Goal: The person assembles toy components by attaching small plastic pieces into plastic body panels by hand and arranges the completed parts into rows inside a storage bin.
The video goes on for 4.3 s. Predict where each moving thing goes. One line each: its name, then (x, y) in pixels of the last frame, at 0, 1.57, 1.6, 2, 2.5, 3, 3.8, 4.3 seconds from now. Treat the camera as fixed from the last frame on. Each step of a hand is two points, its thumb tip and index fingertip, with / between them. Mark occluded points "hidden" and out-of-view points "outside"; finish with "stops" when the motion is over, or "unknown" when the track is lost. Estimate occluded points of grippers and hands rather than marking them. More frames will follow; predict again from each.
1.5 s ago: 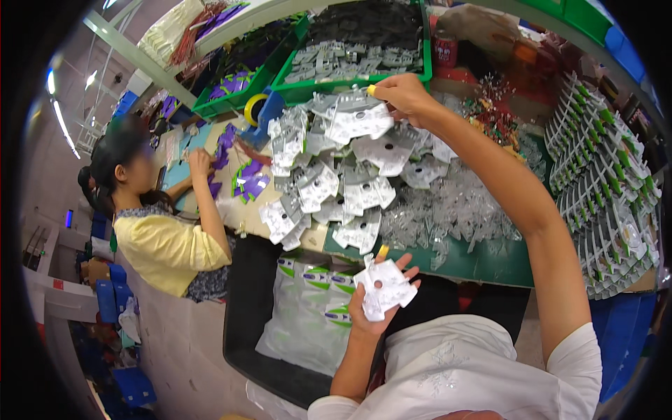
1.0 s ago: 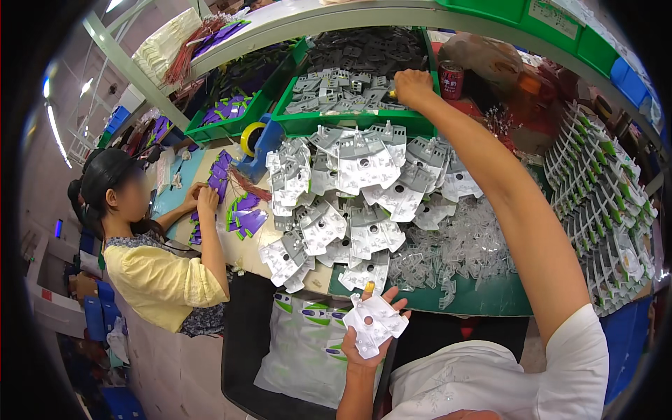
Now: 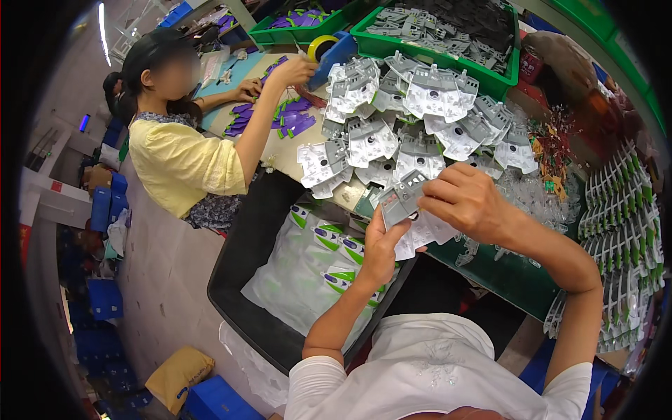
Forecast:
white plastic body panel: (418, 226) (362, 87) (360, 80) (373, 74) (373, 74) hidden hidden hidden
small gray plastic insert: (402, 197) (356, 65) (354, 60) hidden hidden hidden hidden hidden
small gray plastic insert: hidden hidden hidden hidden (488, 32) (509, 204) (487, 236) (459, 254)
left hand: (407, 221)/(405, 197) (343, 67)/(346, 81) (340, 62)/(345, 74) (357, 50)/(350, 62) (366, 193)/(355, 166) (351, 257)/(339, 251) (330, 231)/(310, 231) (333, 223)/(308, 235)
right hand: (440, 209)/(434, 203) (433, 58)/(428, 48) (439, 47)/(435, 40) (442, 53)/(451, 51) (498, 22)/(494, 25) (530, 223)/(535, 201) (494, 242)/(496, 219) (468, 257)/(465, 241)

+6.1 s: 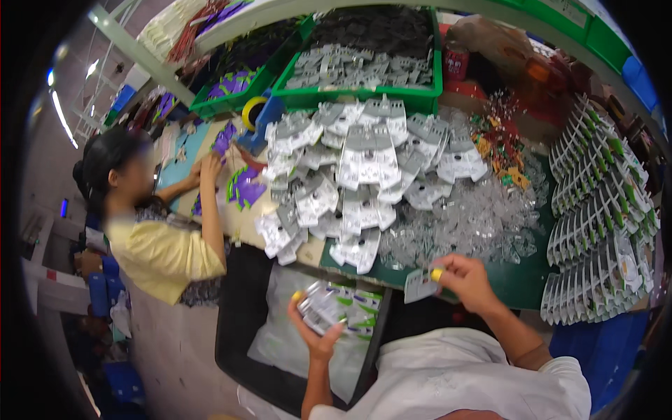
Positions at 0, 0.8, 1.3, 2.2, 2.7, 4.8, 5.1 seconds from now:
small gray plastic insert: (421, 285) (448, 251) (429, 186) stops
white plastic body panel: (320, 308) (449, 279) (422, 206) stops
white plastic body panel: hidden (395, 333) (397, 315) (424, 307) (430, 284) hidden hidden
small gray plastic insert: hidden hidden hidden (435, 47) (487, 246) hidden hidden
left hand: (339, 325)/(296, 295) (383, 334)/(399, 289) (388, 314)/(405, 274) (407, 303)/(415, 281) (422, 290)/(418, 264) (338, 336)/(332, 331) (347, 294)/(336, 289)
right hand: (436, 276)/(431, 268) (464, 244)/(459, 231) (448, 164)/(451, 157) (443, 55)/(437, 56) (483, 255)/(487, 229) unknown

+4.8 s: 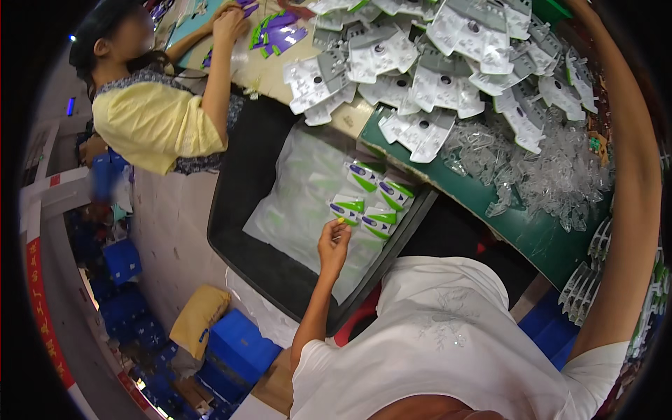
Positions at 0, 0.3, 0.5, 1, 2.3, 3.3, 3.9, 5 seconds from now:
small gray plastic insert: hidden hidden (556, 104) (515, 207) (500, 181) (481, 202) (465, 220) outside
white plastic body panel: hidden hidden hidden hidden hidden (411, 227) (432, 249) (477, 16)
white plastic body panel: hidden hidden hidden hidden hidden (393, 276) hidden (402, 262)
left hand: (351, 229)/(345, 221) (371, 181)/(359, 172) (364, 137)/(344, 134) (322, 108)/(316, 122) (329, 117)/(338, 106) (420, 225)/(421, 230) (472, 232)/(507, 240) (387, 225)/(431, 227)

